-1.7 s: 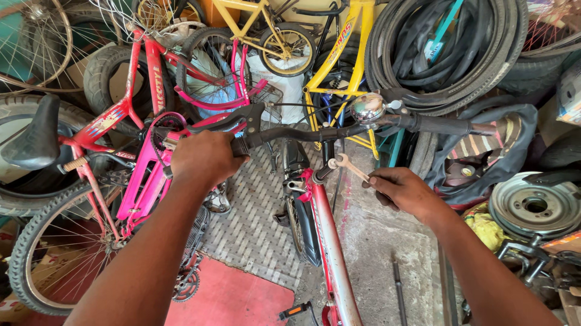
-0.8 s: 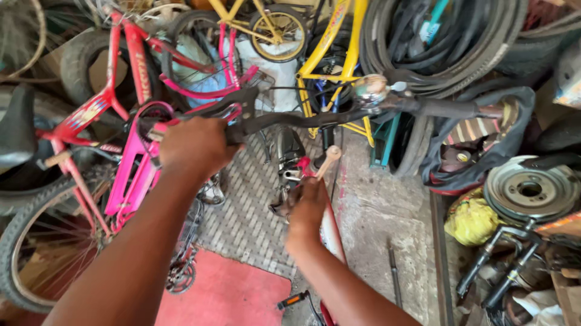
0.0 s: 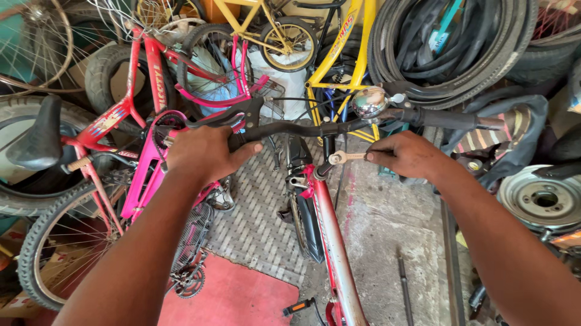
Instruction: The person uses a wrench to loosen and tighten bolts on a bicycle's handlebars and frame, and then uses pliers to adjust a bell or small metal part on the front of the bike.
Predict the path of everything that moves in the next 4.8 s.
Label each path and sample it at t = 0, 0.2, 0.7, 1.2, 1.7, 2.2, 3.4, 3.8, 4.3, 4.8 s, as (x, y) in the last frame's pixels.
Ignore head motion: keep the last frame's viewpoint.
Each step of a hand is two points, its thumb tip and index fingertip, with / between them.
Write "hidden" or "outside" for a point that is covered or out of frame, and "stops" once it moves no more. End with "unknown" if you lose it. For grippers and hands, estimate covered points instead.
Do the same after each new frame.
silver combination wrench: (365, 156) (365, 161) (351, 178) (330, 181) (368, 157) (369, 158) stops
right hand: (371, 158)/(371, 156) (362, 168)/(366, 164) (348, 180)/(350, 187) (327, 192)/(316, 189) (366, 161)/(362, 151) (352, 167)/(356, 160) (384, 185)/(379, 159) (386, 166)/(379, 153) (383, 165)/(372, 154) (372, 168)/(376, 164)

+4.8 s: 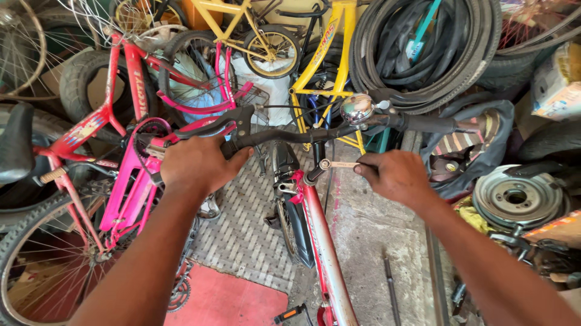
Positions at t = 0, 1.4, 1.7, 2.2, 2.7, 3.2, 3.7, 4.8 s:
silver combination wrench: (358, 166) (349, 194) (331, 200) (296, 189) (343, 192) (340, 196) (308, 202) (346, 190)
left hand: (252, 154)/(221, 155) (245, 159)/(213, 157) (244, 158)/(213, 158) (244, 157)/(213, 150) (238, 158)/(209, 145) (241, 156)/(206, 156) stops
right hand: (357, 173)/(360, 169) (346, 193)/(340, 208) (332, 209)/(323, 218) (292, 191)/(281, 187) (343, 194)/(330, 199) (337, 194)/(329, 204) (299, 196)/(293, 199) (337, 187)/(332, 199)

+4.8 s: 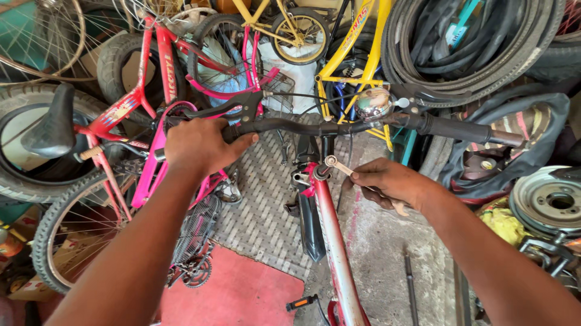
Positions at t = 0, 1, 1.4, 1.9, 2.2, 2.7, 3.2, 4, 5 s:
silver combination wrench: (362, 182) (351, 191) (347, 195) (354, 191) (361, 185) (358, 191) (334, 196) (371, 171) (359, 178)
left hand: (255, 141)/(222, 139) (274, 152)/(245, 147) (254, 154)/(224, 148) (254, 154)/(224, 145) (254, 154)/(225, 147) (254, 152)/(221, 155) (259, 152)/(226, 151) stops
right hand: (352, 178)/(346, 191) (205, 208)/(206, 214) (342, 202)/(335, 199) (370, 202)/(363, 199) (380, 198)/(373, 196) (362, 195)/(348, 199) (330, 204)/(323, 209) (378, 179)/(377, 169) (359, 181)/(368, 190)

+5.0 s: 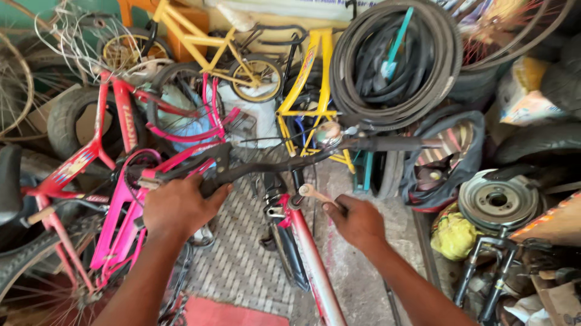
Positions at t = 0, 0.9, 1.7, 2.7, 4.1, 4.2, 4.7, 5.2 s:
silver combination wrench: (329, 201) (366, 119) (352, 130) (354, 124) (364, 121) stops
left hand: (229, 190)/(199, 193) (229, 189)/(200, 193) (330, 148)/(319, 123) (306, 155)/(285, 125) (315, 155)/(290, 124) (314, 155)/(295, 127) (320, 155)/(312, 120) (322, 152)/(312, 124)
right hand: (329, 204)/(338, 211) (354, 130)/(373, 120) (343, 139)/(359, 136) (346, 133)/(360, 131) (348, 129)/(361, 126) (347, 128)/(362, 125) (352, 117)/(360, 128) (354, 116)/(360, 132)

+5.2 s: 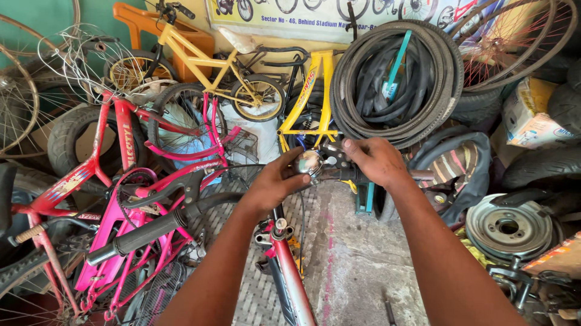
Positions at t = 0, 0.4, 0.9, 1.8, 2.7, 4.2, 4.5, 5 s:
silver combination wrench: (351, 149) (345, 152) (344, 151) (345, 150) (346, 150) (360, 174) (327, 214) (331, 226)
red and silver bicycle with black handlebars: (286, 259) (285, 259) (285, 260) (286, 260) (286, 259) (294, 268) (298, 264) (302, 266)
left hand: (311, 180)/(302, 149) (315, 178)/(305, 153) (313, 178)/(304, 152) (263, 138)/(283, 137) (302, 166)/(297, 149) (240, 193)/(227, 178) (228, 215)/(199, 213) (239, 221)/(211, 215)
right hand: (344, 142)/(352, 157) (337, 161)/(348, 154) (335, 165)/(348, 159) (338, 163)/(348, 155) (338, 164)/(349, 158) (350, 171)/(354, 167) (323, 219)/(327, 211) (323, 229)/(325, 224)

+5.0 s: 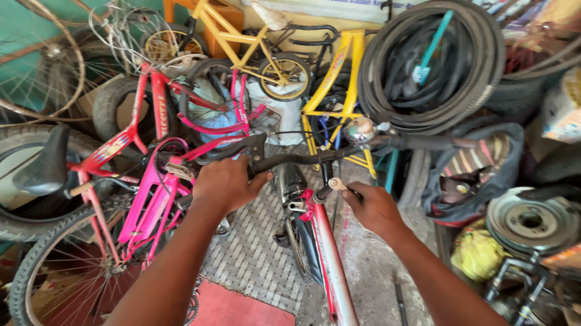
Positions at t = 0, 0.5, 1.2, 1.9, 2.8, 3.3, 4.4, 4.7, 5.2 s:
silver combination wrench: (351, 193) (358, 188) (334, 174) (314, 163) (302, 158) (296, 156) (297, 153) (299, 142) hidden
red and silver bicycle with black handlebars: (322, 223) (313, 224) (306, 222) (259, 209) (231, 220) (236, 207) (243, 210) (251, 202) (266, 219)
left hand: (268, 177)/(242, 170) (276, 172)/(251, 164) (266, 184)/(265, 168) (252, 178)/(250, 164) (235, 190)/(242, 170) (233, 187)/(243, 162) (235, 195)/(244, 174) (248, 173)/(253, 129) (244, 173)/(251, 156)
right hand: (343, 194)/(346, 191) (349, 187)/(355, 187) (311, 259)/(309, 263) (299, 175)/(303, 172) (290, 202)/(293, 197) (295, 174)/(295, 169) (299, 157)/(292, 151) (307, 146)/(299, 140) (321, 145)/(308, 141)

